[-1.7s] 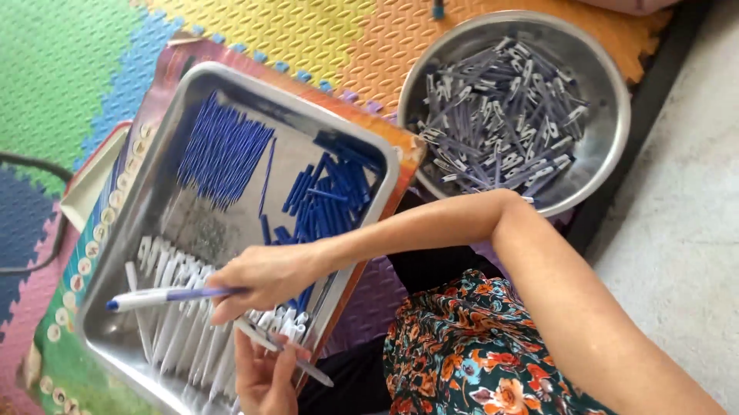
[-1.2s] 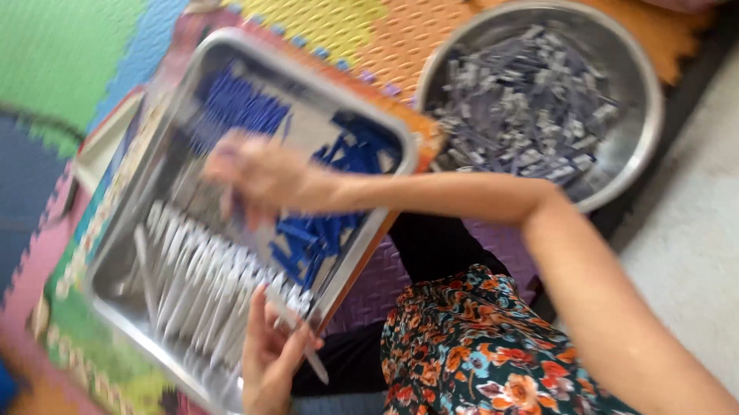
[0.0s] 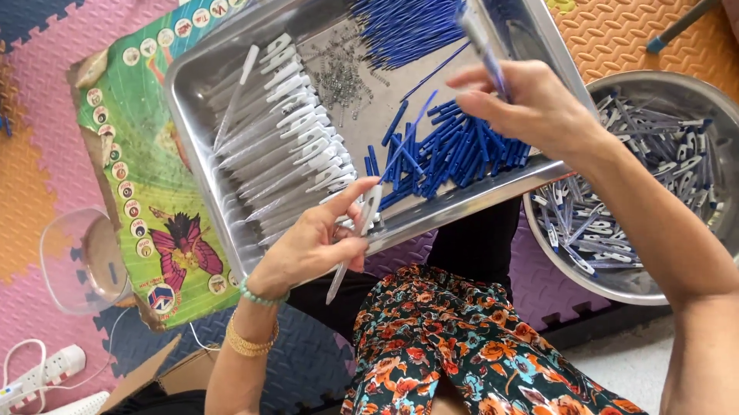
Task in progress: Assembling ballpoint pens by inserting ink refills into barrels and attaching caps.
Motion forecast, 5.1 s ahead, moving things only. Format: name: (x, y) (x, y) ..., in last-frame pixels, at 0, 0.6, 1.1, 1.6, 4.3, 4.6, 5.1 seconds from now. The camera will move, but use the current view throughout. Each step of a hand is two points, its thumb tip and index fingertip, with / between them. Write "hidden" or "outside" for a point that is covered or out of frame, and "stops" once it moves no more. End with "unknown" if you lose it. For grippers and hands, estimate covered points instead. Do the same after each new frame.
blue and white ballpoint pen with barcode: (487, 58) (451, 38) (458, 5) hidden (414, 96) (532, 36) (449, 131)
clear pen barrel with white clip: (356, 242) (349, 223) (272, 92) (248, 84) hidden hidden hidden
clear pen barrel with white clip: hidden hidden hidden hidden (152, 197) (171, 215) (334, 183)
thin blue ink refill: (404, 141) (405, 124) hidden hidden hidden hidden hidden
left hand: (360, 249)/(377, 179) (353, 225)/(369, 153) (292, 84)/(289, 92) (246, 81)/(259, 72) (140, 221)/(143, 220) (203, 238)/(186, 212) (344, 214)/(340, 168)
right hand: (463, 104)/(451, 91) (427, 74)/(438, 87) (412, 6)/(423, 28) unknown

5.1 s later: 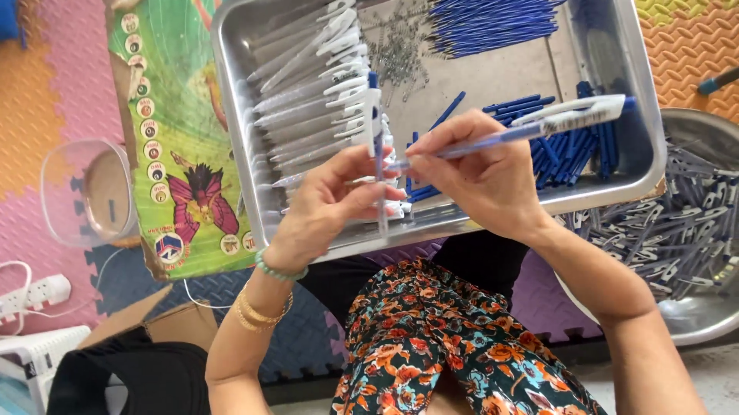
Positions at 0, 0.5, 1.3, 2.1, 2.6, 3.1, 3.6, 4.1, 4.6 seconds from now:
blue and white ballpoint pen with barcode: (517, 133) (518, 143) (445, 239) (591, 29) (538, 114) (570, 62) (578, 40) (582, 22) (588, 19)
clear pen barrel with white clip: (378, 159) (388, 174) (380, 184) (398, 251) (384, 255) (368, 241) (360, 109) (312, 54) hidden
thin blue ink refill: hidden hidden hidden hidden (438, 163) (486, 91) (496, 34) (494, 30) (500, 30)
blue pen plunger tube: (373, 81) (384, 103) (376, 105) (517, 83) hidden hidden hidden hidden hidden
left hand: (382, 193)/(386, 145) (394, 197)/(399, 153) (389, 191)/(388, 152) (400, 266)/(430, 192) (386, 264)/(414, 190) (373, 244)/(414, 178) (379, 113)/(390, 94) (313, 70)/(331, 52) (358, 41)/(347, 8)
right hand: (419, 169)/(428, 147) (423, 162)/(442, 144) (409, 202)/(402, 190) (553, 34)/(540, 65) (520, 132)/(527, 123) (530, 50)/(521, 56) outside/(532, 8) outside/(537, 5) outside/(537, 3)

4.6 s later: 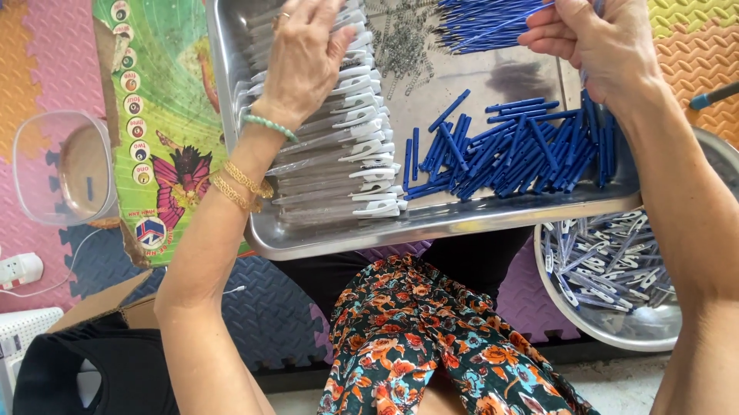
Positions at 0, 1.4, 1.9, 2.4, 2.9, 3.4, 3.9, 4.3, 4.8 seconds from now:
blue and white ballpoint pen with barcode: (595, 21) (521, 42) (495, 56) (496, 60) (494, 57) (517, 47) (565, 50) (635, 89) (541, 120)
clear pen barrel with white clip: hidden hidden hidden hidden (202, 114) (207, 113) (209, 92) (150, 98) (359, 157)
blue pen plunger tube: hidden hidden hidden hidden (195, 67) (197, 69) (202, 53) (85, 15) (359, 70)
left hand: (358, 24)/outside (220, 117)/(200, 92) (243, 146)/(241, 123) (245, 171)/(241, 130) (219, 171)/(235, 125) (222, 136)/(205, 115) (219, 110)/(213, 117) (162, 106)/(157, 86) (364, 174)/(367, 129)
right hand: outside/(545, 0) (510, 56)/(511, 51) (492, 71)/(506, 70) (492, 70)/(502, 77) (492, 66)/(500, 74) (510, 59)/(514, 62) (511, 86)/(494, 114) (606, 95)/(546, 101) (432, 152)/(445, 132)

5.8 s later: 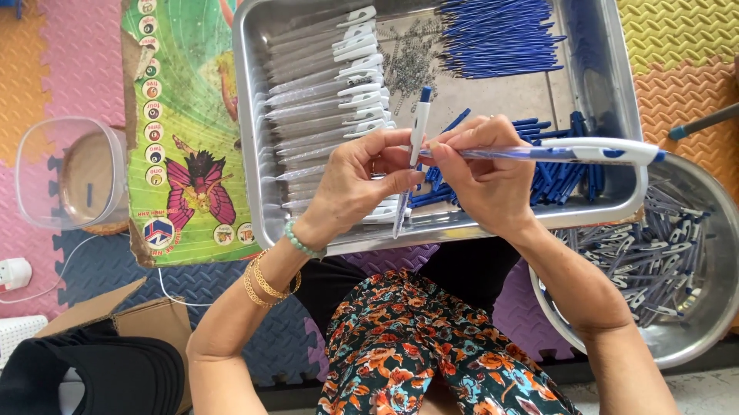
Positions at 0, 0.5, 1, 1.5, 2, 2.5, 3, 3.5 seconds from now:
blue and white ballpoint pen with barcode: (540, 153) (470, 232) (505, 126) (623, 42) (537, 96) (491, 91) (552, 40) (546, 24)
clear pen barrel with white clip: (411, 167) (399, 167) (400, 209) (392, 237) (396, 157) (373, 81) (311, 48) (373, 69)
thin blue ink refill: hidden hidden hidden hidden hidden (448, 108) (465, 57) (474, 55)
blue pen plunger tube: (426, 95) (416, 91) (452, 147) (511, 101) hidden hidden hidden hidden
left hand: (420, 179)/(418, 131) (410, 174)/(410, 136) (405, 216)/(425, 160) (403, 237)/(433, 160) (397, 172)/(417, 130) (415, 86)/(416, 94) (336, 33)/(350, 37) (402, 64)/(404, 63)
right hand: (429, 148)/(443, 150) (421, 180)/(427, 179) (457, 135)/(446, 153) (550, 60)/(527, 76) (495, 120)/(471, 114) (461, 103)/(435, 101) (505, 58)/(496, 55) (509, 46)/(500, 45)

